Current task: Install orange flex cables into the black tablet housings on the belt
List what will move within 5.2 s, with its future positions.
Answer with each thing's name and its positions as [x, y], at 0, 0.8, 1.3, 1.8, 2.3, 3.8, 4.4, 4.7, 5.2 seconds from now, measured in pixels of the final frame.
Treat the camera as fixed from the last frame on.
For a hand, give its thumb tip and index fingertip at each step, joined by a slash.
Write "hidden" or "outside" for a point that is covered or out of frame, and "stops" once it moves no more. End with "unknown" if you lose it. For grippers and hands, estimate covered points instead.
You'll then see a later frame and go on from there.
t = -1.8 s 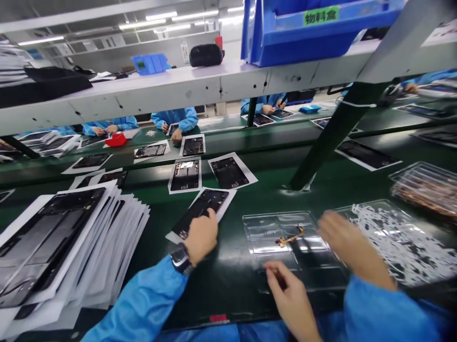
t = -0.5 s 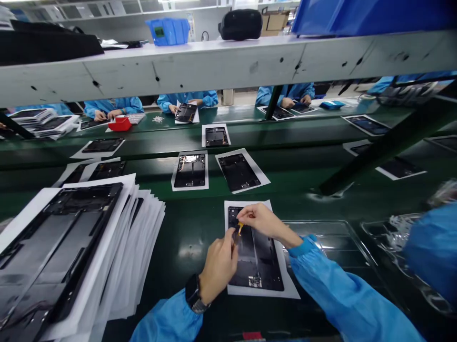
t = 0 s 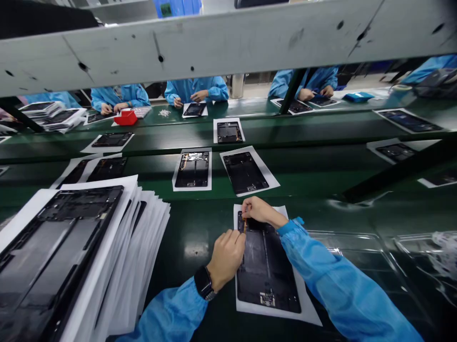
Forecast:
left hand: [242, 240]/[243, 244] [244, 242]/[249, 240] [246, 246]/[251, 244] [247, 246]/[252, 244] [247, 252]/[251, 243] [241, 260]/[238, 251] [237, 262]/[242, 259] [239, 273]/[250, 265] [242, 282]/[251, 273]
right hand: [244, 216]/[243, 214] [244, 215]/[248, 210] [245, 216]/[248, 210] [245, 216]/[248, 210] [255, 211]/[249, 214] [256, 237]/[260, 250] [244, 249]/[244, 252] [241, 246]/[244, 248] [248, 243]/[247, 246]

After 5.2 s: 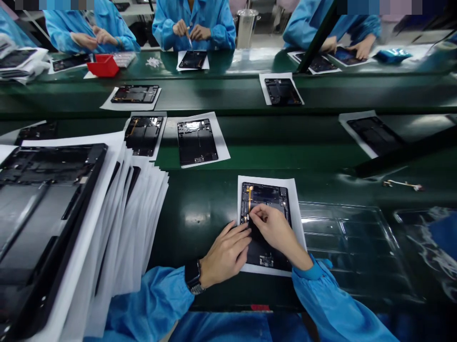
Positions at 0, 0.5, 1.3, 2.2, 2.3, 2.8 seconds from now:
left hand: [245, 248]/[254, 240] [240, 239]/[247, 236] [238, 230]/[247, 221] [240, 230]/[242, 233] [243, 235]/[244, 226] [243, 249]/[246, 235]
right hand: [252, 213]/[251, 217] [250, 217]/[249, 220] [359, 240]/[342, 229] [248, 228]/[244, 224] [253, 226]/[250, 223] [248, 222]/[245, 221]

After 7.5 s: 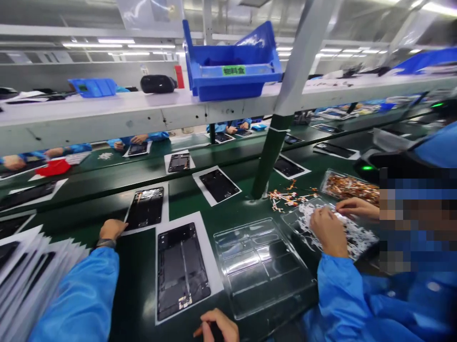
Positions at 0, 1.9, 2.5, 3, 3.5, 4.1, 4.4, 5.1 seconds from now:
black tablet housing on white sheet: [145, 208] [83, 212] stops
black tablet housing on white sheet: [182, 269] [177, 268] [180, 266] [181, 268] [179, 290] [183, 285] [184, 284] [180, 273]
orange flex cable: [138, 199] [83, 208] stops
left hand: [128, 223]/[125, 225] [172, 227]/[173, 222] [167, 232]/[166, 225] [166, 232]/[167, 228] [176, 241]/[174, 242] [180, 237]/[176, 242] [177, 237]/[175, 240] [159, 245]/[160, 244]
right hand: [290, 233]/[279, 243] [217, 297]/[215, 311] [225, 297]/[213, 286] [227, 295]/[216, 298] [219, 323]/[216, 315] [219, 319]/[218, 319] [217, 313]/[218, 321] [212, 306]/[211, 306]

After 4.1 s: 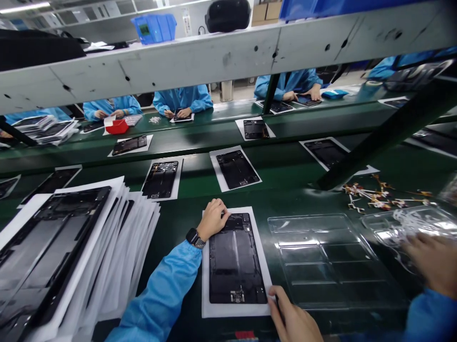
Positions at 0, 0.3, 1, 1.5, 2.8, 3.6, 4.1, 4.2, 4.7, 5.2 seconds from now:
black tablet housing on white sheet: [235, 258] [237, 259] [232, 248] [233, 248] [236, 258] stops
orange flex cable: hidden hidden hidden hidden [314, 255] [317, 250] [223, 232] [214, 230] [211, 224] [212, 226]
left hand: [230, 212]/[225, 215] [228, 211]/[224, 214] [211, 215]/[211, 214] [211, 216]/[210, 215] [211, 214]/[211, 215] [222, 222]/[224, 224] [218, 246]/[222, 232] [207, 245]/[214, 239] [210, 238]/[216, 233] [213, 243]/[218, 238]
right hand: [272, 300]/[268, 298] [272, 296]/[269, 300] [264, 286]/[262, 285] [264, 286]/[261, 285] [292, 293]/[286, 294] [302, 257]/[301, 259] [227, 219]/[230, 226] [219, 220]/[221, 225] [214, 218]/[216, 218] [215, 223]/[220, 216]

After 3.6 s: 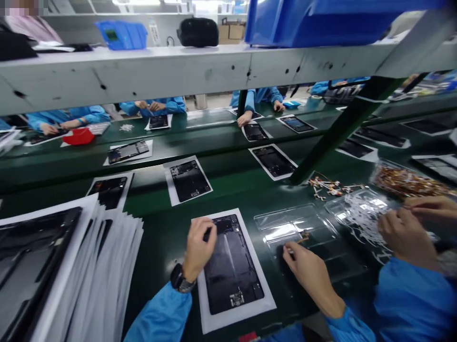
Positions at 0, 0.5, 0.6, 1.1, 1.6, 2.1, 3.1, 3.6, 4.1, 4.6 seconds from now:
orange flex cable: [298, 239] [217, 238] [207, 237] [203, 233] [205, 235] [206, 236] [207, 234] [206, 237] stops
left hand: [214, 229]/[216, 230] [212, 254]/[215, 238] [201, 256]/[207, 248] [203, 247]/[209, 241] [206, 253]/[211, 245] [207, 257]/[213, 250] [214, 265]/[214, 253] [210, 274]/[213, 256] [205, 282]/[212, 265] [202, 284]/[211, 265]
right hand: [287, 249]/[287, 251] [219, 225]/[222, 231] [210, 227]/[212, 232] [204, 226]/[205, 226] [205, 231]/[209, 223] [206, 229]/[214, 221] [212, 220]/[218, 226] [221, 252]/[229, 263] [217, 258]/[215, 259] [214, 263]/[209, 259]

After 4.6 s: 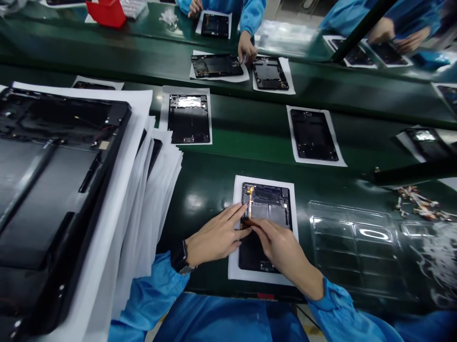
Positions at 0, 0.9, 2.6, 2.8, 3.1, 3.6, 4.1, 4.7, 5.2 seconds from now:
black tablet housing on white sheet: [266, 228] [266, 228] [266, 228] [266, 228] [266, 228] [243, 180] [217, 122] [209, 122] [209, 122]
black tablet housing on white sheet: [189, 119] [189, 119] hidden hidden hidden [263, 202] [263, 202] [263, 202] [255, 199]
orange flex cable: [250, 201] [250, 202] [201, 97] [201, 97] [201, 97] [198, 103] [195, 110] [197, 106] [197, 106]

